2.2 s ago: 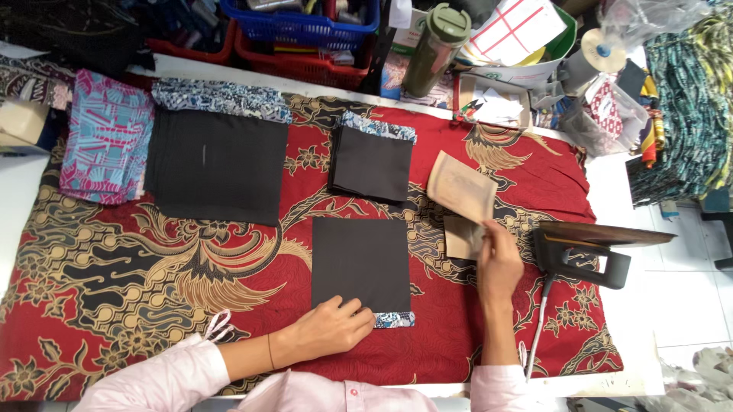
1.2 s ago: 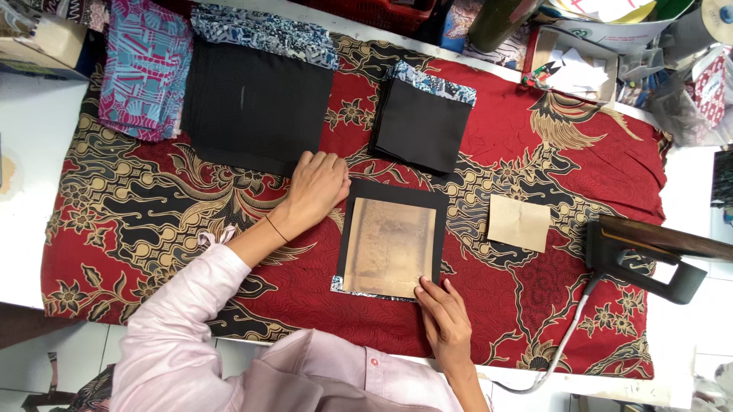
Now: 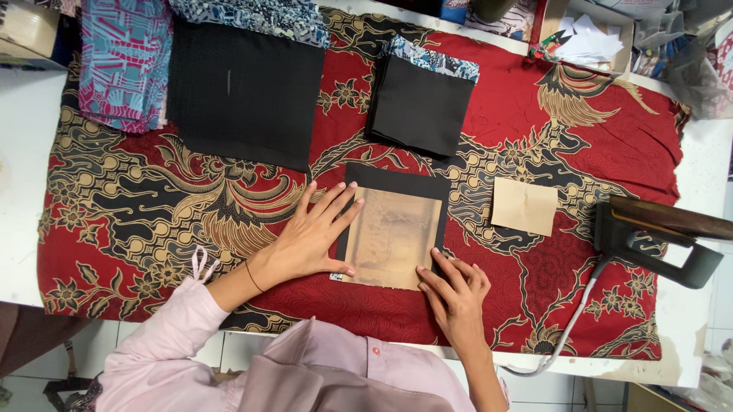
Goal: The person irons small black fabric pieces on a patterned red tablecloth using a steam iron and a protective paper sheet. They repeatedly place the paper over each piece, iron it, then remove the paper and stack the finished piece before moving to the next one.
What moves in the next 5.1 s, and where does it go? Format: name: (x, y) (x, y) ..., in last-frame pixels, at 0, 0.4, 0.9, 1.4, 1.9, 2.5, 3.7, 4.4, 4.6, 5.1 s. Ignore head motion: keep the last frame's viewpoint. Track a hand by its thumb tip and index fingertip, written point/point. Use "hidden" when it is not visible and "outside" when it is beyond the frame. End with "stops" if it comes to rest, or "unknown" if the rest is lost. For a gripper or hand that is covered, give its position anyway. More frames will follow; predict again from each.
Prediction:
steam iron: (659, 237) (659, 237) (659, 237) (659, 237) (659, 237) (659, 237) (455, 271) (450, 259) (450, 288) (700, 256)
left hand: (352, 276)/(361, 199) (352, 277)/(360, 197) (351, 276)/(360, 193) (360, 272)/(382, 210) (403, 268)/(454, 250) (403, 271)/(435, 264) (388, 264)/(411, 223) (390, 263)/(424, 222) (396, 255)/(447, 222) (389, 256)/(431, 230)
right hand: (421, 286)/(421, 267) (429, 286)/(419, 268) (425, 283)/(423, 263) (429, 279)/(441, 252) (428, 285)/(441, 281) (610, 257)/(674, 271) (464, 263)/(488, 274) (459, 244)/(485, 253) (460, 278)/(484, 288) (676, 279)/(698, 284)

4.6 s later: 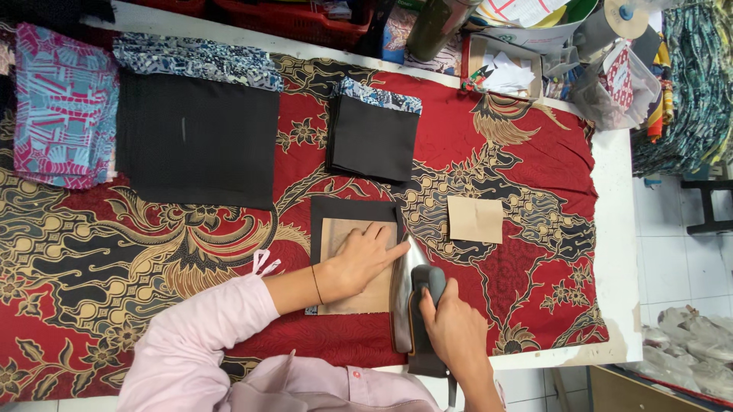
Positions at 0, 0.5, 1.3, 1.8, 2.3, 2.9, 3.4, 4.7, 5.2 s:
steam iron: (417, 303) (607, 242) (571, 221) stops
small folded tan paper: (474, 220) (474, 220) (458, 222) (409, 253) (467, 243) (481, 244) (481, 244) (463, 272) (422, 275)
left hand: (362, 280)/(405, 241) (356, 282)/(392, 251) (359, 276)/(390, 250) (353, 289)/(374, 227) (362, 292)/(370, 235) (369, 300)/(376, 236) (367, 293)/(410, 255) (368, 295)/(396, 263) (366, 298)/(392, 261)
right hand: (424, 293)/(446, 298) (595, 263)/(610, 265) (472, 245)/(461, 212) (423, 272)/(398, 246) (474, 260)/(470, 230) (403, 298)/(413, 280) (399, 312)/(404, 296) (468, 297)/(462, 269) (435, 295)/(420, 263)

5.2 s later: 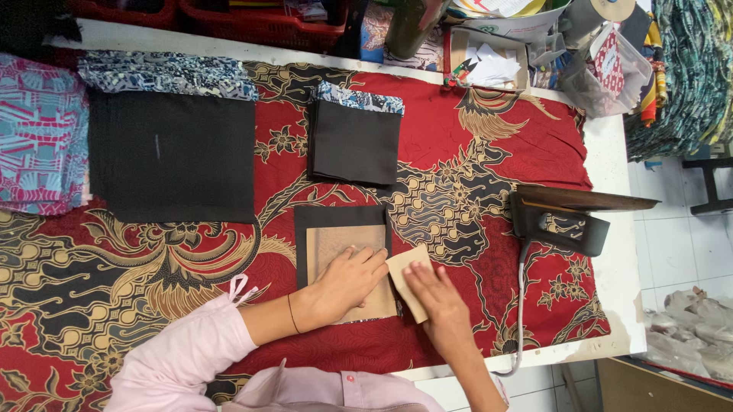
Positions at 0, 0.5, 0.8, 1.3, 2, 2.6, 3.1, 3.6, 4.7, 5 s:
steam iron: (564, 215) (564, 215) (564, 215) (564, 215) (564, 215) (564, 215) (564, 215) (564, 215) (346, 343) (333, 328)
large scorched brown paper template: (348, 272) (340, 284) (341, 281) (337, 282) (310, 296) (322, 295) (327, 298) (316, 306) stops
small folded tan paper: (412, 278) (387, 239) (379, 223) (459, 197) stops
left hand: (358, 304)/(382, 265) (355, 312)/(378, 229) (356, 306)/(377, 248) (341, 291)/(354, 264) (288, 315)/(278, 290) (296, 311)/(287, 292) (304, 306)/(308, 270) (305, 301)/(312, 269) (303, 271)/(310, 263) (308, 249)/(315, 250)
right hand: (427, 297)/(410, 266) (404, 259)/(381, 234) (395, 247)/(373, 222) (399, 254)/(398, 226) (342, 288)/(327, 260) (346, 287)/(329, 260) (344, 285)/(330, 260) (533, 242)/(576, 240) (350, 352)/(371, 332) (333, 330)/(358, 318)

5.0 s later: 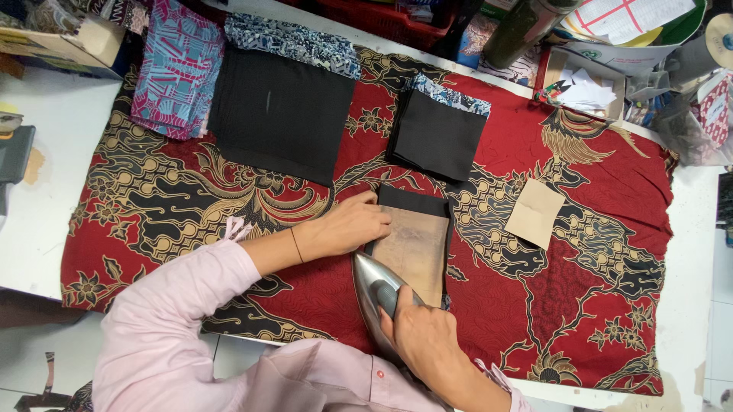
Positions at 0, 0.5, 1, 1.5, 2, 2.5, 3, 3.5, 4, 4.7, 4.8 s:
steam iron: (387, 303) (386, 279) (391, 261) (399, 241) (409, 234) (651, 250) (644, 255) stops
large scorched brown paper template: (410, 254) (410, 254) (410, 254) (410, 254) (410, 254) (410, 254) (426, 243) (394, 249) (395, 246) (415, 243) (422, 244)
small folded tan paper: (535, 213) (535, 213) (535, 213) (535, 213) (535, 213) (535, 213) (537, 212) (386, 209) (370, 226) (521, 196) (558, 203)
black fabric piece with blue patterned trim: (411, 245) (410, 234) (418, 229) (425, 210) (398, 255) (410, 249) (410, 247) (396, 251) (401, 249) (408, 245) (407, 247)
left hand: (376, 232)/(382, 234) (383, 201)/(382, 202) (404, 195)/(400, 195) (358, 220)/(370, 212) (364, 278)/(374, 264) (368, 291)/(387, 266) (398, 275)/(403, 264) (410, 293)/(407, 282) (411, 295)/(408, 274) (411, 272)/(417, 263) (419, 267)/(433, 254)
right hand: (383, 309)/(408, 307) (385, 278)/(410, 277) (387, 254)/(412, 256) (398, 227)/(422, 229) (405, 218)/(431, 220) (650, 272)/(670, 272) (525, 250)/(540, 218) (414, 236)/(384, 214) (393, 250)/(364, 234) (525, 232)/(518, 192) (509, 234)/(517, 212)

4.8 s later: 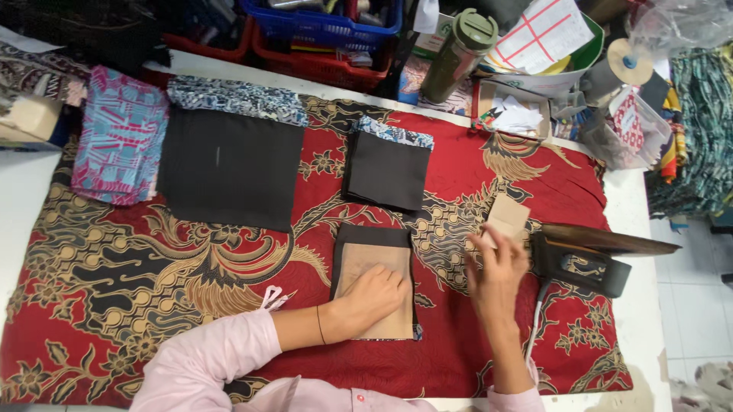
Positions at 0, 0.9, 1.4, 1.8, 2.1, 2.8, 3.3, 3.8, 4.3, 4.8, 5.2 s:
steam iron: (586, 255) (586, 255) (586, 255) (586, 255) (586, 255) (516, 267) (441, 283) (454, 284) stops
black fabric piece with blue patterned trim: (373, 280) (376, 283) (375, 285) (378, 287) (377, 288) (376, 290) (372, 288) (359, 285) stops
left hand: (388, 298)/(400, 284) (385, 304)/(409, 280) (386, 303)/(407, 277) (388, 301)/(406, 277) (388, 301)/(408, 276) (393, 302)/(409, 278) (391, 307)/(398, 284) (335, 263)/(331, 247) (336, 270)/(337, 250) (336, 271)/(335, 254) (334, 280)/(336, 253)
right hand: (466, 256)/(469, 235) (414, 242)/(416, 232) (419, 255)/(426, 232) (423, 266)/(425, 244) (430, 281)/(431, 260) (513, 263)/(540, 275) (426, 266)/(460, 266) (366, 283)/(359, 260) (352, 250)/(358, 229) (352, 232)/(354, 230) (342, 246)/(342, 238)

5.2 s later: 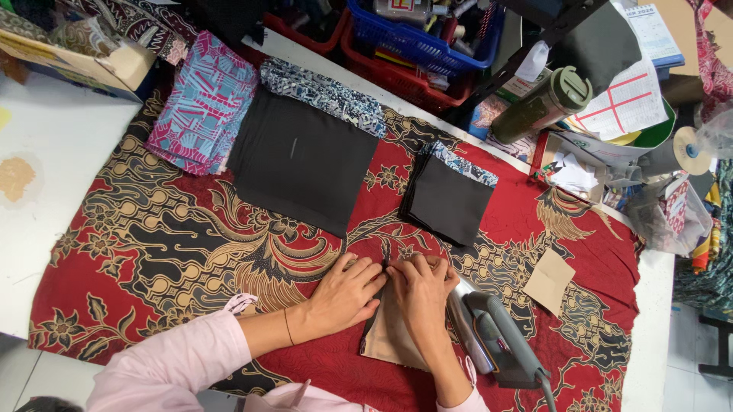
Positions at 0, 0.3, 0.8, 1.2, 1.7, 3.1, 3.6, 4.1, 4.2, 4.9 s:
steam iron: (495, 332) (495, 332) (495, 332) (495, 332) (458, 301) (415, 270) (413, 279) (442, 292) (492, 295) (636, 332)
black fabric piece with blue patterned trim: (400, 315) (402, 314) (408, 317) (407, 319) (411, 319) (423, 326) stops
left hand: (376, 302)/(384, 275) (376, 305)/(377, 286) (376, 306)/(382, 277) (378, 305)/(383, 279) (377, 308)/(381, 282) (377, 336)/(390, 312) (423, 406)/(451, 398) (418, 368)/(424, 357) stops
right hand: (392, 271)/(392, 262) (392, 280)/(391, 265) (388, 302)/(383, 275) (415, 311)/(417, 286) (442, 288)/(477, 292) (390, 293)/(411, 271) (398, 303)/(406, 280) (421, 314)/(447, 295) (480, 308)/(506, 297) (537, 333)/(556, 309)

